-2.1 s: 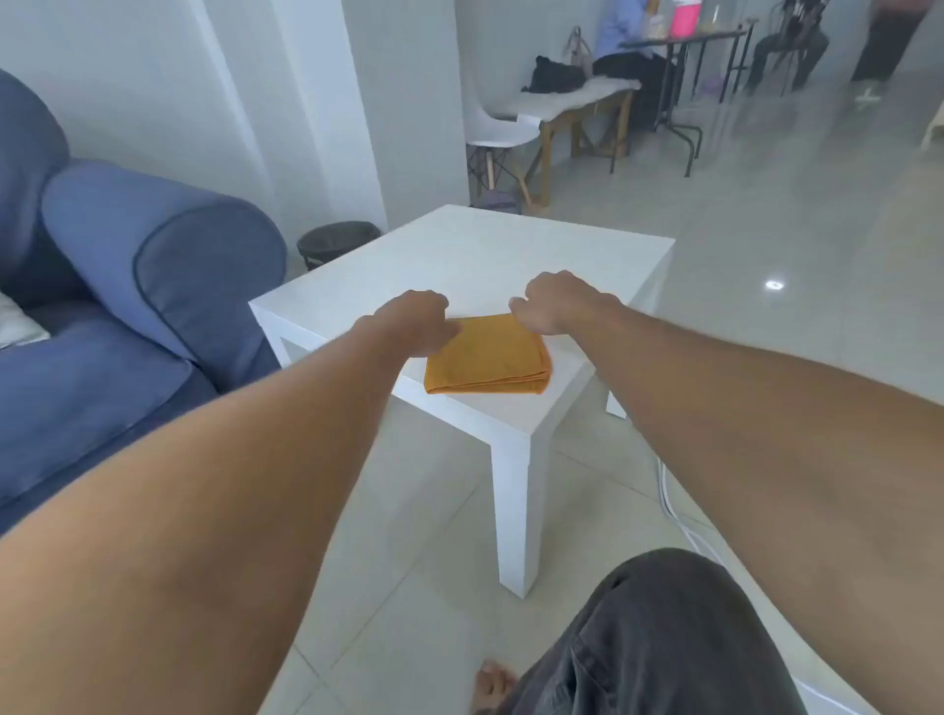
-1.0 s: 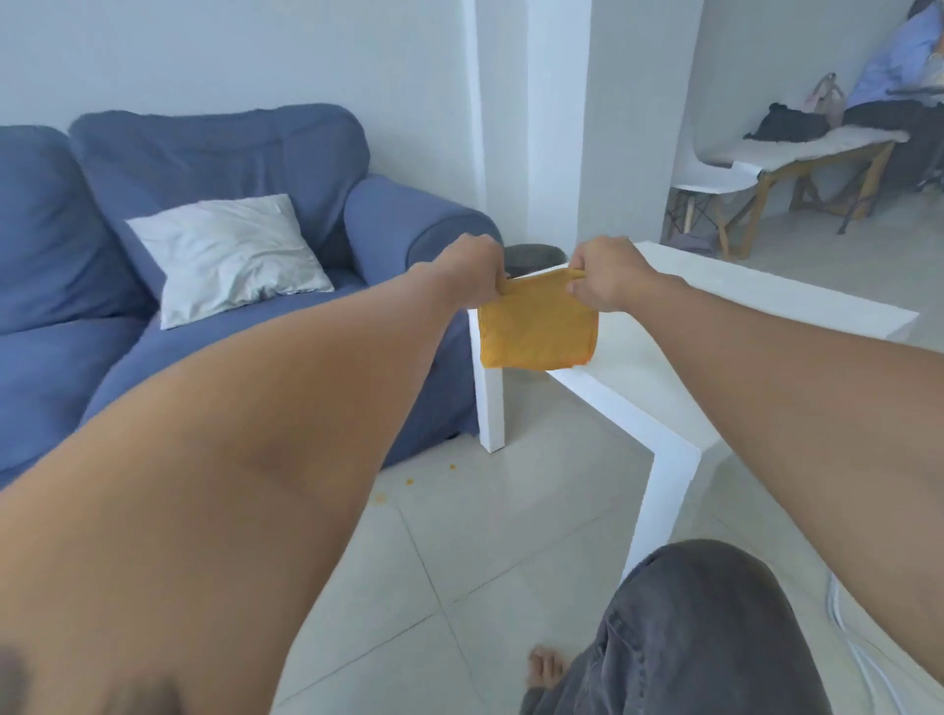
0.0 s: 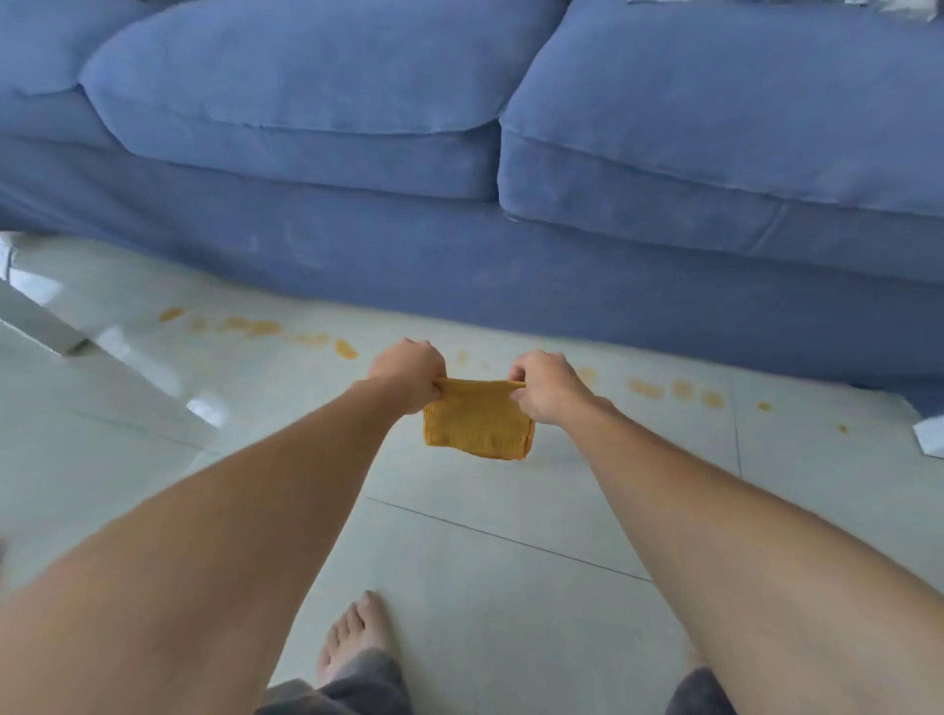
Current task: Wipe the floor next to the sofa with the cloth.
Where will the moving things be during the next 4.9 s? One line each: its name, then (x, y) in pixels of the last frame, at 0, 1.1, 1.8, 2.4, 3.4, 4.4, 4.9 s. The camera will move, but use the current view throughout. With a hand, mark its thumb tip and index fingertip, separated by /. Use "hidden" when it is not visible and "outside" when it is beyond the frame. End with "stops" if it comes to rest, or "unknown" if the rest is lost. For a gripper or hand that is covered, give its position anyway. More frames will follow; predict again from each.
folded yellow cloth: (478, 417) (463, 352) (418, 446) (508, 370) (549, 370) (577, 400) (639, 405)
left hand: (429, 383)/(438, 383) (496, 345)/(493, 321) (456, 445)/(453, 409) (546, 372)/(542, 344) (587, 374)/(580, 344) (618, 401)/(606, 366) (682, 415)/(676, 379)
right hand: (521, 394)/(511, 391) (506, 423)/(516, 402) (538, 459)/(548, 432) (573, 452)/(581, 426) (636, 490)/(653, 461) (694, 518)/(720, 491) (702, 515)/(722, 489)

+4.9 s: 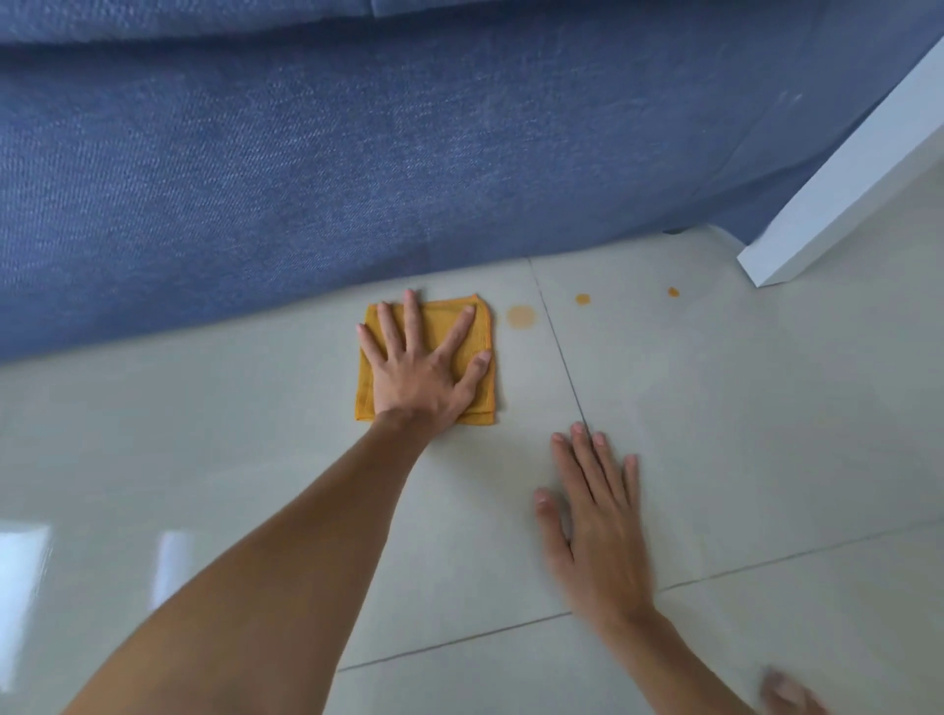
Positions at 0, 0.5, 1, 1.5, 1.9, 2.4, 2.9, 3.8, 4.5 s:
folded yellow cloth: (428, 361) (440, 509) (432, 347) (518, 485) (448, 397) (603, 439) (540, 352) (580, 495) (100, 612)
left hand: (483, 353)/(464, 305) (503, 503)/(482, 435) (487, 335)/(463, 290) (587, 492)/(578, 425) (506, 387)/(478, 335) (675, 455)/(664, 393) (600, 348)/(575, 297) (646, 501)/(632, 429) (177, 578)/(149, 509)
right hand: (544, 491)/(561, 436) (615, 481)/(630, 428) (610, 481)/(630, 429) (683, 471)/(693, 427) (686, 465)/(702, 420) (721, 464)/(735, 424) (740, 461)/(760, 421) (663, 469)/(673, 426) (324, 559)/(354, 493)

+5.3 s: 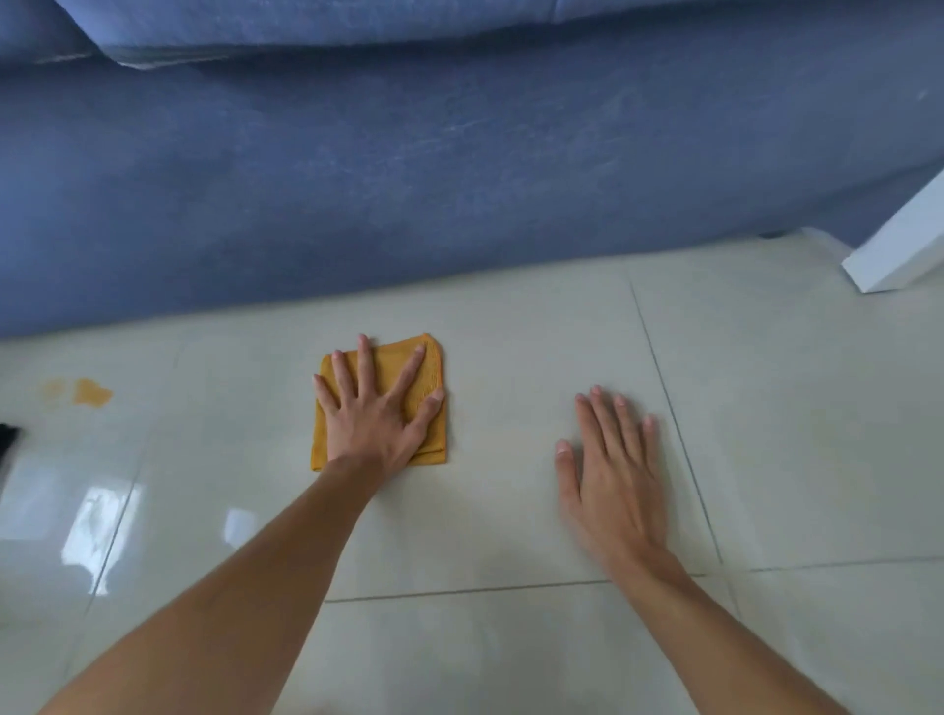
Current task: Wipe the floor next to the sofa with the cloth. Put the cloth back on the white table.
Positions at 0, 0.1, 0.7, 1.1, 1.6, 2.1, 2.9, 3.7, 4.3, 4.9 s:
folded yellow cloth: (381, 404) (425, 399) (611, 478) (457, 509) (467, 480) (533, 463) (829, 516) (797, 564) outside hidden
left hand: (435, 390)/(413, 341) (480, 388)/(458, 337) (685, 485)/(663, 418) (520, 500)/(494, 436) (443, 442)/(426, 389) (589, 474)/(574, 411) (896, 535)/(861, 464) (738, 486)/(723, 456) outside unknown
right hand: (567, 445)/(586, 403) (632, 436)/(653, 398) (720, 457)/(735, 421) (630, 495)/(651, 450) (536, 455)/(546, 406) (778, 501)/(800, 462) outside (830, 535)/(807, 458) outside unknown

